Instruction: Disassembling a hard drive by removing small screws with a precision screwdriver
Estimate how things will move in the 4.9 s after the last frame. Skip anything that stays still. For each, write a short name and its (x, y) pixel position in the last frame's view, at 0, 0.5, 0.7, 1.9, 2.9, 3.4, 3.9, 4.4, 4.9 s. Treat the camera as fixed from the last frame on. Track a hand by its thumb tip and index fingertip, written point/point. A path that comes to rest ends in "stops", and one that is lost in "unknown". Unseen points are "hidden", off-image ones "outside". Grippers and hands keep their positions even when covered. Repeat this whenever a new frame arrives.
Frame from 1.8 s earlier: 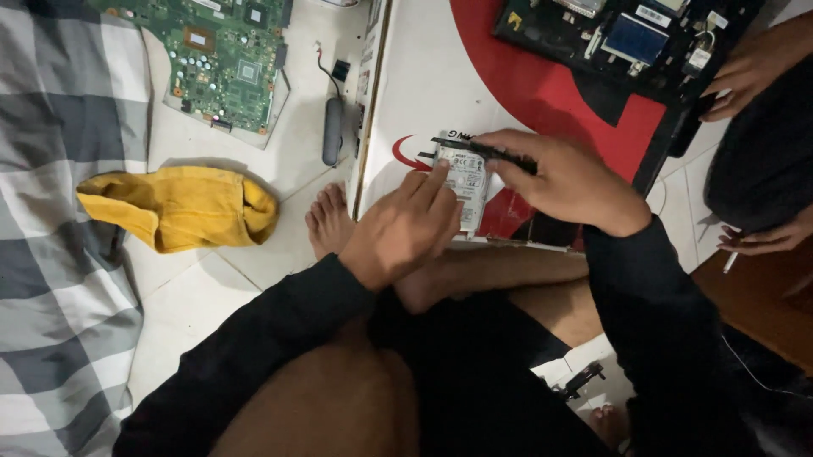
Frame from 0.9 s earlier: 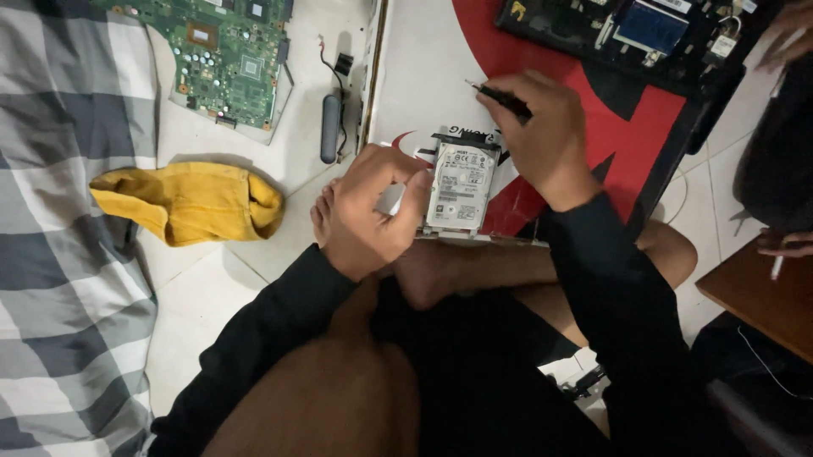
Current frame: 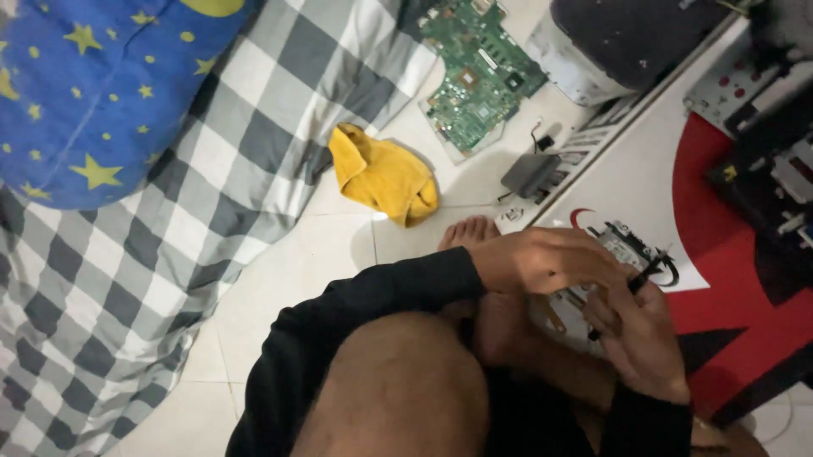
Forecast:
black precision screwdriver: (634, 287) (644, 308) (673, 348) (717, 343) (677, 355) (650, 308) (628, 269) (676, 340) (697, 321)
left hand: (590, 276)/(618, 272) (603, 263)/(613, 256) (611, 253)/(616, 251) (629, 272)/(636, 270) (613, 295)/(616, 293) (567, 264)/(580, 256) (558, 282)/(574, 259) (591, 290)/(598, 275) (619, 291)/(622, 291)
right hand: (605, 269)/(602, 294) (646, 306)/(650, 265) (687, 346)/(672, 319) (683, 318)/(688, 318) (631, 318)/(638, 326) unknown

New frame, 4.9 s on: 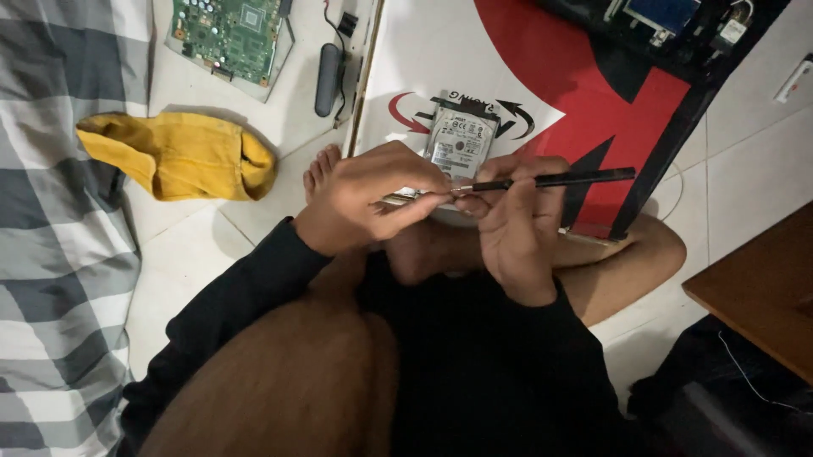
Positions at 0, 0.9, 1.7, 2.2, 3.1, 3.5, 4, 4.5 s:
black precision screwdriver: (546, 180) (541, 201) (529, 205) (546, 186) (565, 130) (559, 128) (552, 114) (534, 119)
left hand: (446, 198)/(448, 197) (445, 200)/(447, 200) (447, 208)/(440, 203) (449, 193)/(454, 188) (438, 182)/(439, 179) (437, 177)/(437, 178) stops
right hand: (526, 178)/(519, 174) (512, 196)/(510, 192) (507, 203)/(505, 199) (521, 185)/(521, 182) (515, 113)/(522, 111) (510, 119)/(509, 116) (552, 135)/(553, 101) (592, 162)/(564, 158)

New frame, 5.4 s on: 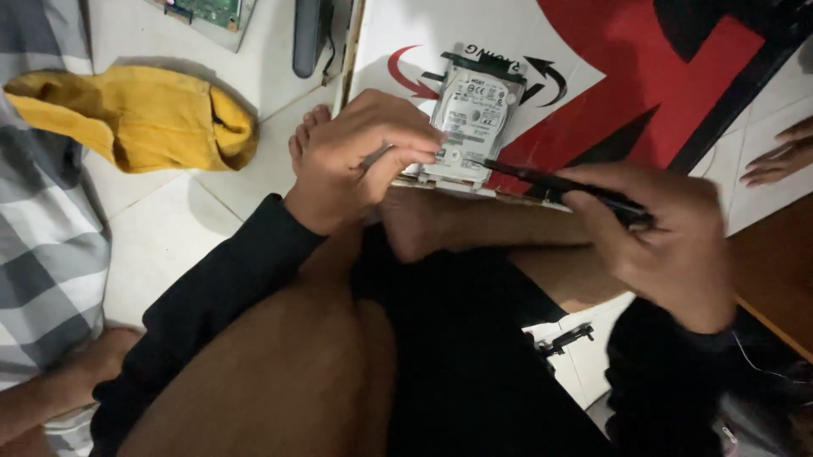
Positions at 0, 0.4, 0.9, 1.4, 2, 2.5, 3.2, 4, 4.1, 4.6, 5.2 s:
black precision screwdriver: (565, 187) (536, 194) (525, 204) (466, 254) (462, 265) (459, 273) (464, 223) (471, 257) (472, 260) (478, 276) (481, 267)
left hand: (436, 159)/(437, 149) (437, 158)/(442, 154) (439, 172)/(442, 176) (416, 230)/(414, 227) (415, 248)/(421, 236) (421, 251)/(421, 243) (422, 207)/(416, 202) (411, 173)/(418, 184) (415, 186)/(413, 175) (423, 213)/(424, 200) (438, 220)/(416, 219)
right hand: (568, 198)/(564, 176) (540, 197)/(533, 179) (527, 215)/(522, 191) (465, 265)/(436, 225) (459, 281)/(427, 234) (457, 284)/(427, 239) (469, 231)/(438, 183) (453, 224)/(426, 182) (455, 229)/(431, 188) (464, 243)/(437, 203) (464, 259)/(438, 213)

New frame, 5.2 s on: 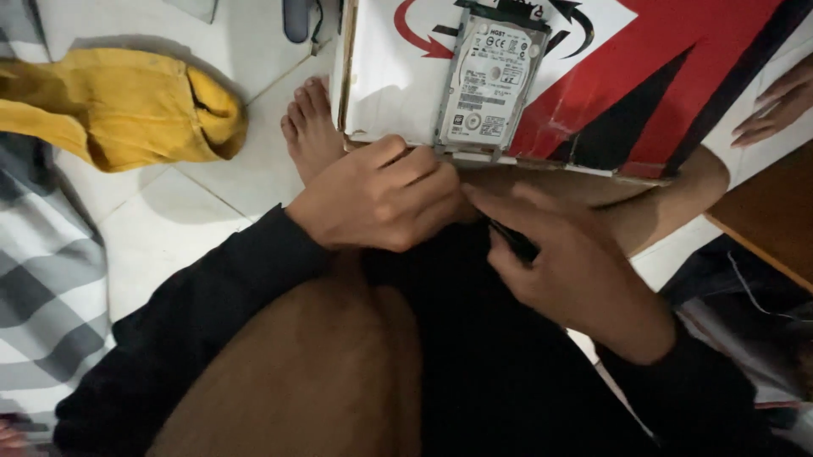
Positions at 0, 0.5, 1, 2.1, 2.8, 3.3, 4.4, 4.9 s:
black precision screwdriver: (516, 241) (543, 224) (522, 221) (520, 193) (535, 198) (561, 193) (552, 191) (545, 178)
left hand: (469, 195)/(442, 195) (436, 159)/(442, 156) (444, 147)/(443, 141) (433, 131)/(424, 137) (440, 148)/(436, 140) (413, 156)/(438, 136) (429, 177)/(442, 157) (420, 154)/(427, 143)
right hand: (495, 235)/(464, 186) (529, 236)/(521, 196) (505, 220)/(506, 206) (508, 189)/(506, 177) (483, 193)/(500, 177) (547, 192)/(546, 180) (549, 197)/(543, 178) (534, 187)/(536, 157)

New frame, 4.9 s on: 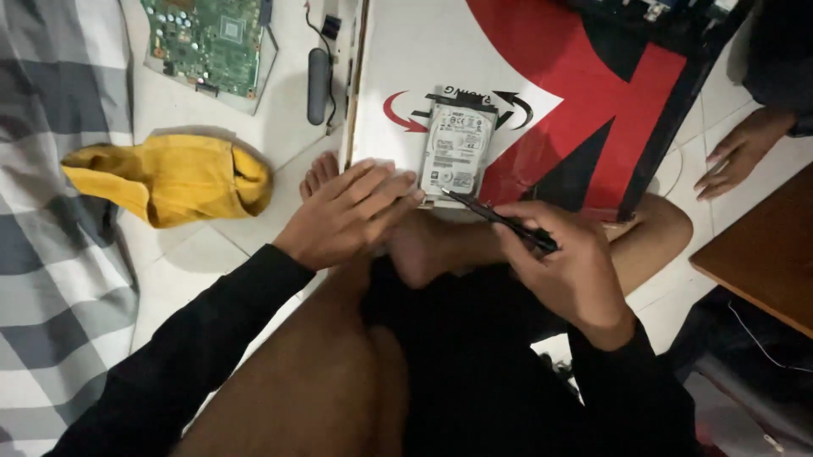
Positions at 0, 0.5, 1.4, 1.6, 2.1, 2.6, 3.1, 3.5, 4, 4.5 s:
black precision screwdriver: (500, 220) (496, 217) (487, 214) (474, 217) (471, 208) (530, 204) (526, 221) (524, 218) (532, 203) (558, 264)
left hand: (406, 206)/(412, 198) (410, 237)/(424, 196) (408, 236)/(422, 197) (405, 231)/(419, 196) (404, 228)/(416, 194) (432, 173)/(429, 156) (429, 166)/(427, 171) (444, 154)/(432, 157) (436, 169)/(426, 158) (455, 210)/(428, 191)
right hand: (494, 227)/(492, 204) (481, 217)/(478, 204) (485, 219)/(484, 204) (474, 219)/(469, 208) (472, 211)/(476, 206) (525, 210)/(524, 191) (525, 227)/(525, 210) (519, 224)/(520, 207) (526, 204)/(525, 187) (568, 273)/(578, 255)

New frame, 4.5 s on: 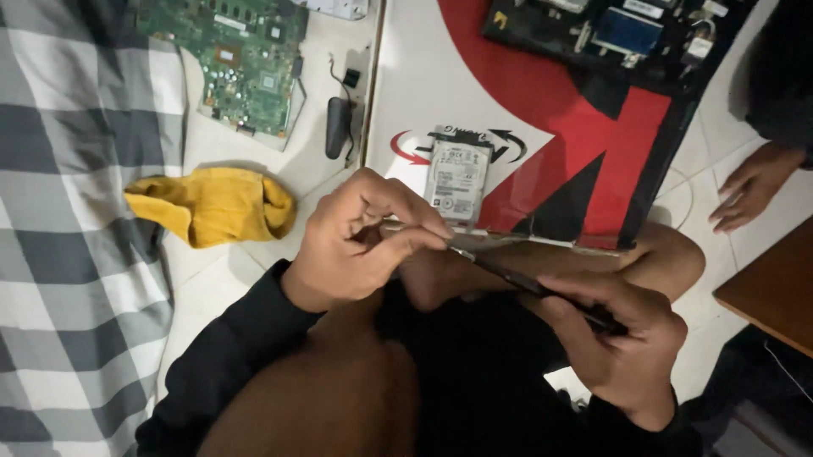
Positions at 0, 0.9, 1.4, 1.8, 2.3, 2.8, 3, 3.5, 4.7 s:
black precision screwdriver: (536, 288) (488, 304) (473, 255) (477, 256) (506, 243) (509, 271) (510, 283) (467, 232) (463, 241)
left hand: (432, 236)/(407, 220) (416, 263)/(416, 269) (424, 220)/(423, 219) (418, 224)/(426, 227) (425, 216)/(433, 202) (398, 189)/(409, 191) (428, 213)/(420, 217) (421, 203)/(434, 199) (423, 201)/(431, 202)
right hand: (545, 296)/(553, 280) (477, 310)/(473, 290) (470, 257)/(470, 241) (475, 258)/(470, 238) (500, 240)/(488, 220) (640, 256)/(683, 241) (499, 290)/(486, 248) (468, 246)/(458, 207) (453, 238)/(431, 207)

